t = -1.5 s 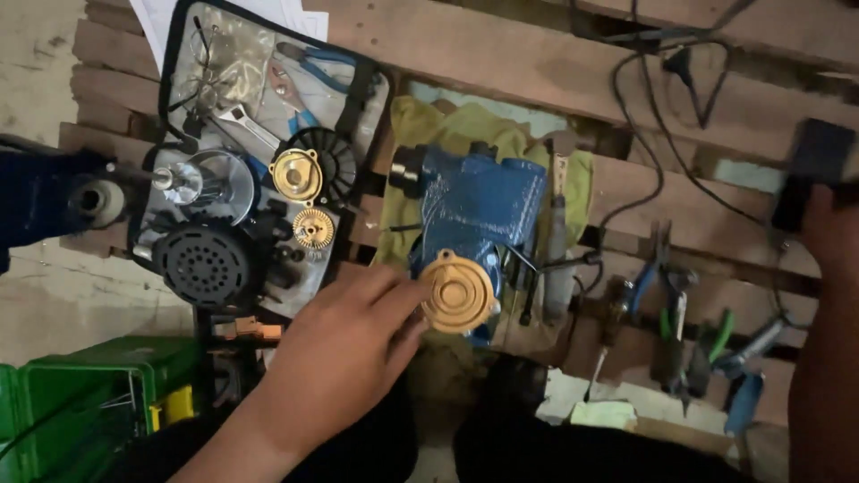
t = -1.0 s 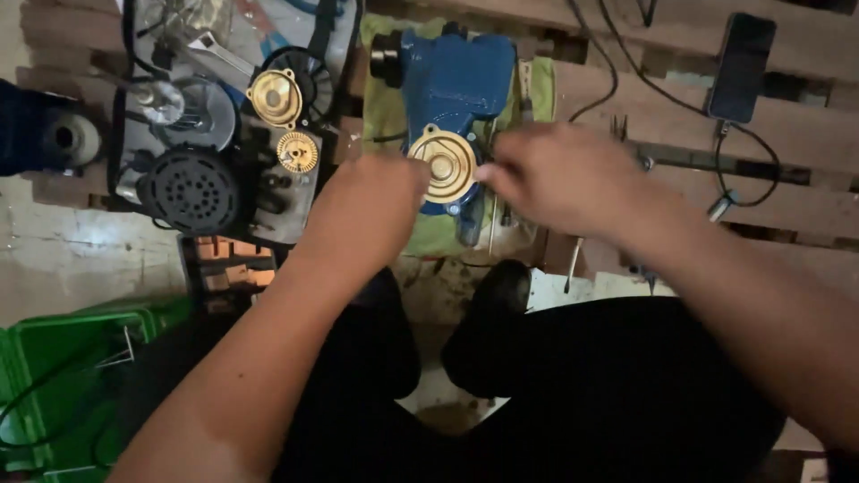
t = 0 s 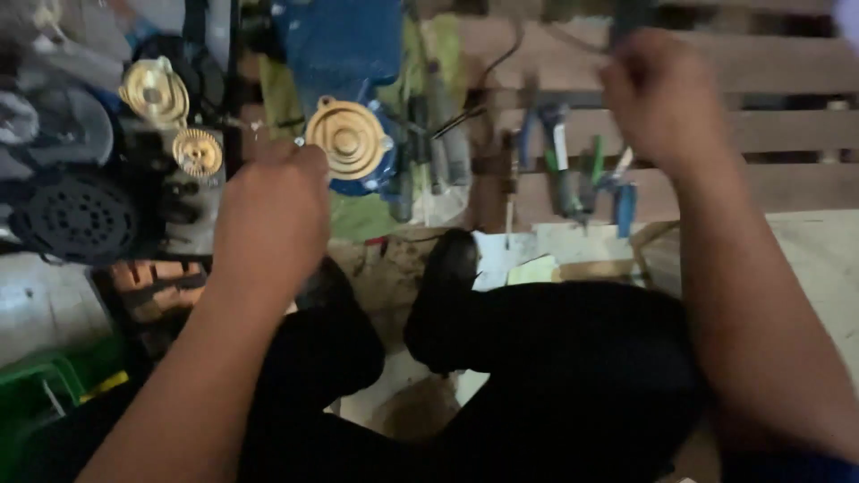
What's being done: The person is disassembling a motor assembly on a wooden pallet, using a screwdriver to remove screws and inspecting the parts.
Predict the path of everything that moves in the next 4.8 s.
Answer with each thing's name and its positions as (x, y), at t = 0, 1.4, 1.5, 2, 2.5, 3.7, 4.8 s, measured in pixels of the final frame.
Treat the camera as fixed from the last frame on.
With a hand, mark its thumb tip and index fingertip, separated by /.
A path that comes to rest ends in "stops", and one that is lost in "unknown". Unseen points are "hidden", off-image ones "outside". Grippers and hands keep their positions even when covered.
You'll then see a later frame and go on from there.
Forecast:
black Y-shaped socket wrench: hidden hidden hidden hidden (436, 190) (311, 174) (329, 167)
left hand: (299, 192)/(308, 190) (329, 225)/(318, 180) (319, 243)/(307, 208) (270, 230)/(269, 206) (387, 295)/(401, 224) (317, 175)/(321, 145) (341, 172)/(336, 148)
right hand: (600, 70)/(616, 87) (434, 196)/(433, 186) (438, 186)/(435, 176) (480, 185)/(481, 178) (441, 257)/(416, 244) (358, 255)/(349, 223) (358, 221)/(346, 167)

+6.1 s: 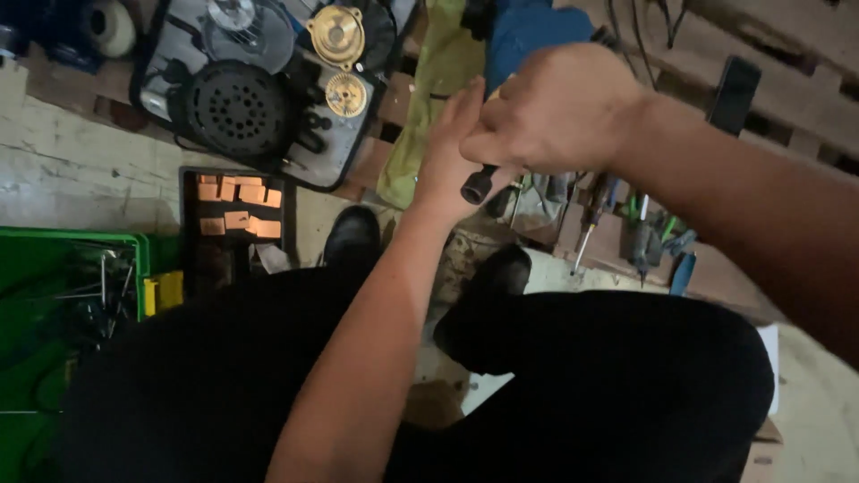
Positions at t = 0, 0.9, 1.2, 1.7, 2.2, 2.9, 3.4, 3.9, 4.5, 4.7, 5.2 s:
black Y-shaped socket wrench: (486, 174) hidden hidden (477, 129) (516, 120) (520, 113) (512, 110) (517, 112) (521, 111) (514, 119) (496, 110)
left hand: (517, 147)/(486, 80) (496, 146)/(507, 138) (473, 151)/(474, 152) (514, 138)/(487, 124) (510, 138)/(495, 141) (507, 138)/(500, 137) (502, 135)/(493, 127) (500, 139)/(502, 125) (507, 136)/(512, 122) (508, 131)/(492, 146) (509, 131)/(512, 110)
right hand: (503, 120)/(507, 138) (503, 137)/(548, 152) (512, 161)/(470, 145) (503, 98)/(569, 87) (567, 88)/(527, 86) (497, 133)/(516, 121) (510, 132)/(517, 105) (524, 127)/(521, 114) (512, 125)/(517, 112) (515, 129)/(521, 102) (505, 123)/(496, 101)

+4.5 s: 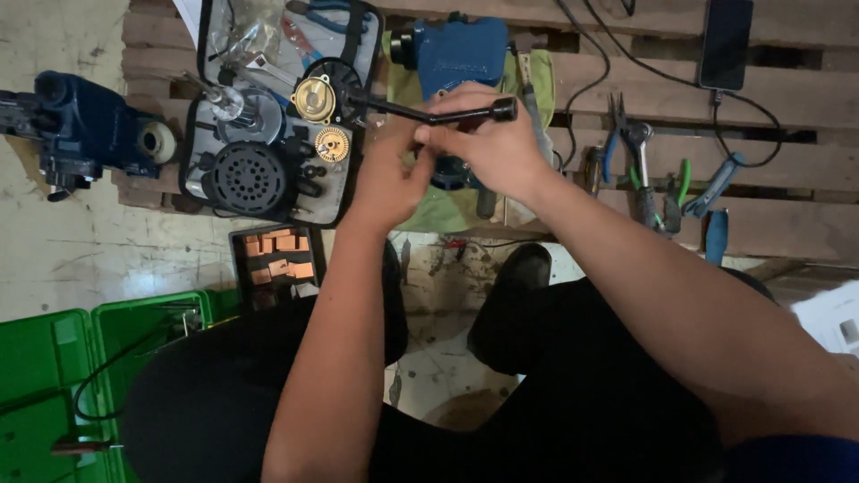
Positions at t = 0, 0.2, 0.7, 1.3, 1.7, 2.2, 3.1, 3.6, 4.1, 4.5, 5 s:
black Y-shaped socket wrench: (432, 119) (434, 127) (414, 124) (426, 118) (427, 122) (416, 127) (509, 70) (505, 87) (496, 106) (503, 96) (505, 90)
left hand: (430, 143)/(437, 130) (432, 139)/(431, 155) (431, 138)/(430, 120) (425, 134)/(418, 142) (421, 145)/(418, 144) (413, 147)/(400, 157) (432, 151)/(436, 141) (434, 146)/(440, 146) (477, 133)/(488, 121) (488, 125)/(496, 122) (492, 123)/(496, 111)
right hand: (419, 133)/(425, 121) (430, 135)/(431, 112) (424, 133)/(410, 117) (415, 139)/(429, 123) (414, 134)/(417, 121) (402, 144)/(424, 129) (471, 78)/(485, 81) (476, 96)/(488, 100) (476, 132)/(478, 68) (496, 48)/(474, 101) (505, 30)/(502, 45)

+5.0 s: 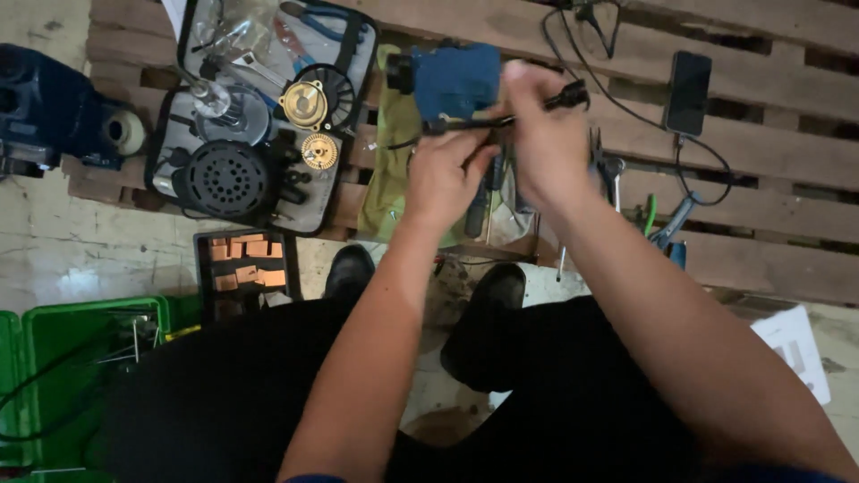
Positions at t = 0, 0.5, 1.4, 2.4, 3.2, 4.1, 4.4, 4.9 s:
black Y-shaped socket wrench: (507, 121) (461, 113) (490, 108) (480, 100) (514, 107) (505, 136) (489, 134) (510, 134)
left hand: (490, 150)/(494, 138) (484, 162)/(456, 131) (469, 158)/(468, 154) (468, 153)/(474, 153) (480, 150)/(491, 139) (494, 155)/(499, 140) (487, 158)/(489, 150) (485, 155)/(500, 139)
right hand: (520, 67)/(509, 78) (482, 141)/(502, 140) (466, 137)/(472, 134) (439, 102)/(464, 87) (505, 100)/(569, 131) (481, 159)/(530, 143) (546, 157)/(486, 142) (493, 153)/(541, 137)

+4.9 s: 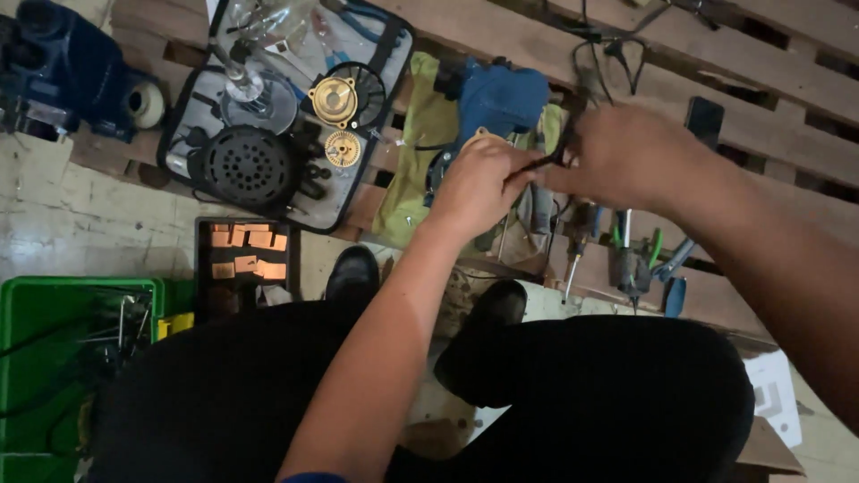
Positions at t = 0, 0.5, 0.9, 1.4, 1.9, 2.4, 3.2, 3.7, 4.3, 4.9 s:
black Y-shaped socket wrench: (558, 156) (540, 165) (541, 159) (569, 149) (540, 160) (554, 168) (552, 152) (547, 159) (573, 160) (546, 151)
left hand: (527, 173)/(543, 159) (530, 173)/(534, 162) (531, 175)/(532, 174) (527, 173)/(530, 173) (521, 180)/(534, 166) (526, 180)/(536, 163) (523, 177)/(539, 162) (522, 176)/(535, 154) (527, 176)/(540, 158) (529, 175)/(533, 165)
right hand: (543, 172)/(591, 163) (550, 116)/(606, 129) (586, 167)/(525, 155) (528, 144)/(602, 195) (592, 176)/(522, 153) (547, 186)/(566, 169) (556, 166)/(538, 143) (544, 162)/(580, 130) (564, 137)/(636, 172) (574, 147)/(548, 151)

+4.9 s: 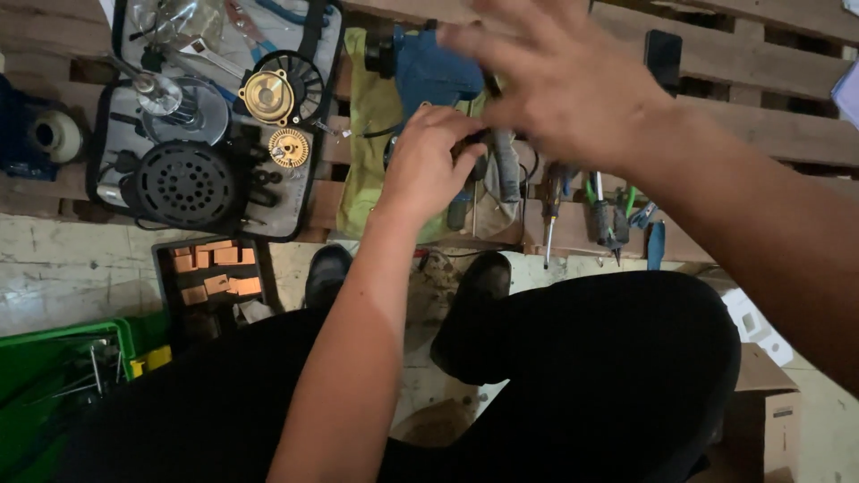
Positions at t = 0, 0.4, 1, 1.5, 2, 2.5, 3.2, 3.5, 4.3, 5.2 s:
black Y-shaped socket wrench: (494, 114) (493, 153) (509, 111) (489, 117) (521, 110) (556, 93) (453, 130) (501, 117) (485, 128) (521, 99)
left hand: (482, 143)/(485, 132) (479, 148)/(465, 146) (479, 143)/(467, 135) (471, 147)/(479, 138) (469, 143)/(492, 113) (467, 137)/(487, 118) (465, 136)/(470, 141) (479, 135)/(475, 132) (479, 142)/(480, 141) (482, 136)/(479, 124)
right hand: (520, 106)/(493, 115) (454, 109)/(539, 119) (490, 133)/(515, 142) (494, 134)/(507, 131) (548, 114)/(507, 89) (554, 99)/(581, 92) (486, 123)/(465, 120) (549, 78)/(529, 47) (497, 142)/(510, 132) (546, 93)/(516, 74)

